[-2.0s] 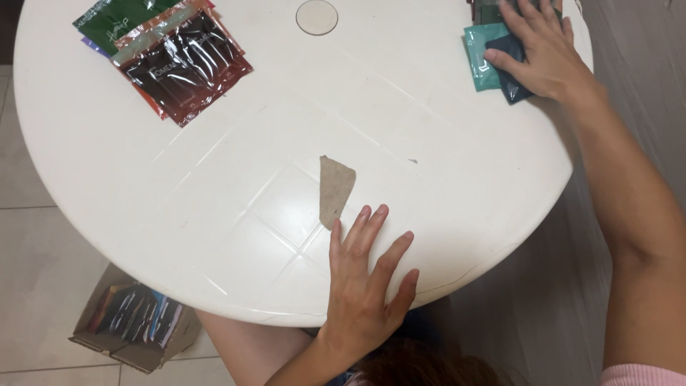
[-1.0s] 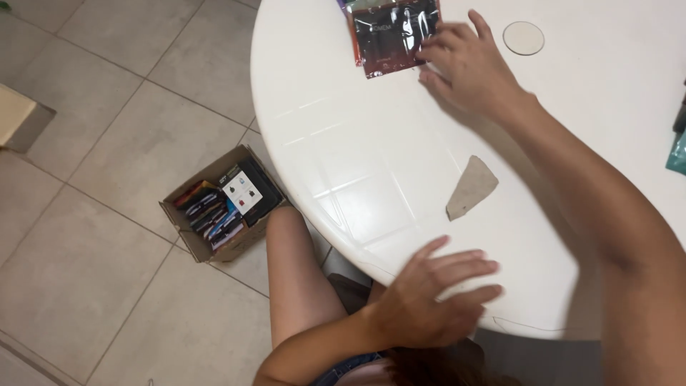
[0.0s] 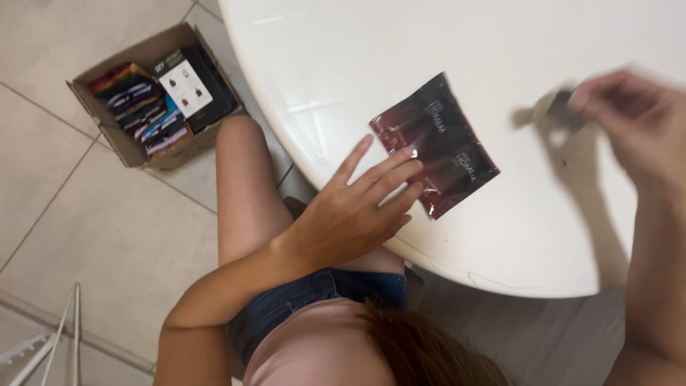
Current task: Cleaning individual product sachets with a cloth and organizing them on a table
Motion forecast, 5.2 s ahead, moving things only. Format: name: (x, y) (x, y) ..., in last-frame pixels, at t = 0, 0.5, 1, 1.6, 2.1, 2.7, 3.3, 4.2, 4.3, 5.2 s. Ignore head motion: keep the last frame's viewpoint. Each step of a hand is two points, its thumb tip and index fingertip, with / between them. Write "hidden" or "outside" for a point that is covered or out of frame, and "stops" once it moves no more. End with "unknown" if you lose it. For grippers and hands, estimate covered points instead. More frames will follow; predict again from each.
beige cloth: (557, 107) (399, 125) (416, 135) (474, 141) (535, 134) (542, 95) (416, 147) (466, 112) stops
black and dark red sachet: (435, 146) (427, 128) (425, 123) (429, 137) (440, 137) (429, 212) (451, 112) (384, 98) (499, 183) (683, 163)
left hand: (408, 208)/(416, 187) (403, 212)/(413, 186) (402, 213)/(415, 184) (402, 211)/(415, 186) (412, 210)/(423, 183) (413, 268)/(447, 205) (366, 150)/(423, 129) (422, 146)/(417, 84) (495, 195)/(528, 158) (527, 254)/(555, 219)
right hand: (573, 86)/(584, 86) (412, 170)/(398, 127) (426, 192)/(417, 135) (462, 197)/(457, 152) (528, 154)/(533, 143) (555, 99)/(543, 95) (411, 203)/(410, 172) (514, 214)/(514, 135) (577, 272)/(548, 162) (592, 81)/(634, 43)

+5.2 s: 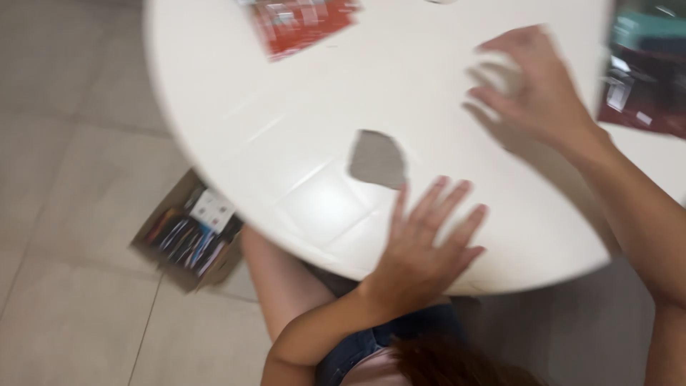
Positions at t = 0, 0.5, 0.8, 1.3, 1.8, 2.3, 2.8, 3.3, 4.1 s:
beige cloth: (377, 159) (377, 159) (412, 159) (470, 160) (368, 178) (364, 188) (339, 168) (411, 183) (522, 114)
orange and grey-green sachet: (305, 24) (273, 51) (293, 169) (348, 195) (329, 192) (325, 192) (334, 204) (330, 186) (366, 270)
left hand: (485, 248)/(483, 212) (445, 262)/(450, 248) (353, 231)/(336, 198) (403, 264)/(375, 217) (403, 270)/(391, 233) (392, 260)/(389, 230) (397, 265)/(392, 231) (394, 262)/(390, 229) (408, 292)/(424, 244)
right hand: (481, 86)/(491, 50) (292, 104)/(296, 82) (344, 180)/(336, 161) (487, 154)/(486, 150) (393, 227)/(370, 191) (380, 211)/(372, 211) (352, 182)/(344, 179) (422, 210)/(411, 202) (531, 101)/(527, 89)

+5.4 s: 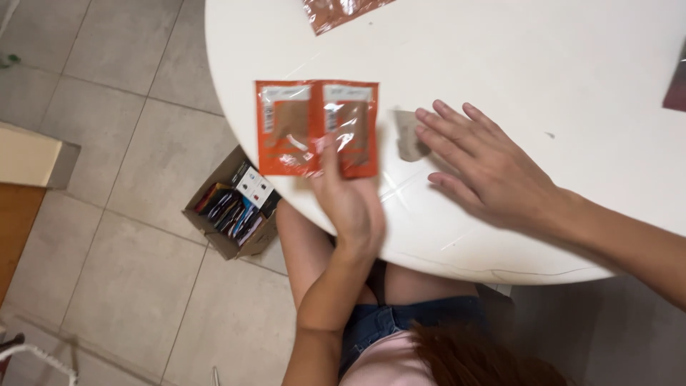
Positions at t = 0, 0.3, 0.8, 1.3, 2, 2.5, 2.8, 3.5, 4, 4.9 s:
beige cloth: (411, 134) (414, 130) (414, 130) (414, 130) (414, 130) (419, 69) (341, 157) (379, 158) (405, 184) (363, 132)
orange and grey-green sachet: (317, 129) (538, 196) outside (675, 103) stops
copper brown sachet: (341, 12) (341, 12) (341, 12) outside (319, 190) (333, 185) (346, 162) (286, 178) (319, 164) (378, 122)
left hand: (332, 142)/(323, 117) (477, 222)/(478, 166) (432, 204)/(430, 171) (447, 217)/(447, 196) (296, 235)/(314, 158) (284, 196)/(340, 123) (314, 183)/(397, 122) (240, 215)/(277, 107) (237, 218)/(305, 102) (332, 163)/(375, 122)
right hand: (429, 187)/(415, 133) (584, 184)/(578, 165) outside outside (402, 170)/(395, 177) (427, 61)/(432, 58) (354, 230)/(331, 193) (378, 259)/(361, 188) (418, 219)/(402, 205) (365, 186)/(338, 174)

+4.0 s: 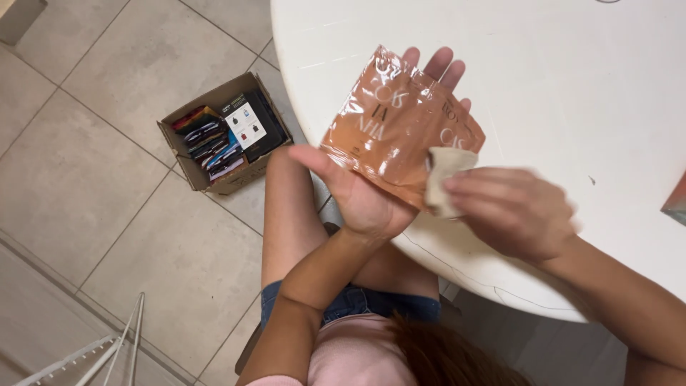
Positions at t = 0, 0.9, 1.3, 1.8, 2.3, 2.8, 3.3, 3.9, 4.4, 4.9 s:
beige cloth: (448, 179) (423, 110) (466, 80) (450, 121) (493, 77) (493, 77) (493, 77) (493, 77) (511, 73) (399, 136)
copper brown sachet: (401, 127) (472, 106) (449, 123) (401, 90) outside outside outside stops
dark green sachet: hidden hidden hidden hidden hidden hidden hidden (394, 133) (410, 162) (422, 141)
left hand: (293, 154)/(392, 54) (396, 131)/(450, 105) (381, 138)/(448, 101) (355, 110)/(395, 78) (489, 230)/(503, 182) (484, 222)/(501, 209) (487, 237)/(497, 220) (394, 180)/(377, 104) (360, 137)/(425, 106) (378, 141)/(450, 131)
right hand: (462, 218)/(455, 199) (417, 167)/(405, 145) (439, 208)/(455, 96) (438, 208)/(451, 141) outside outside unknown

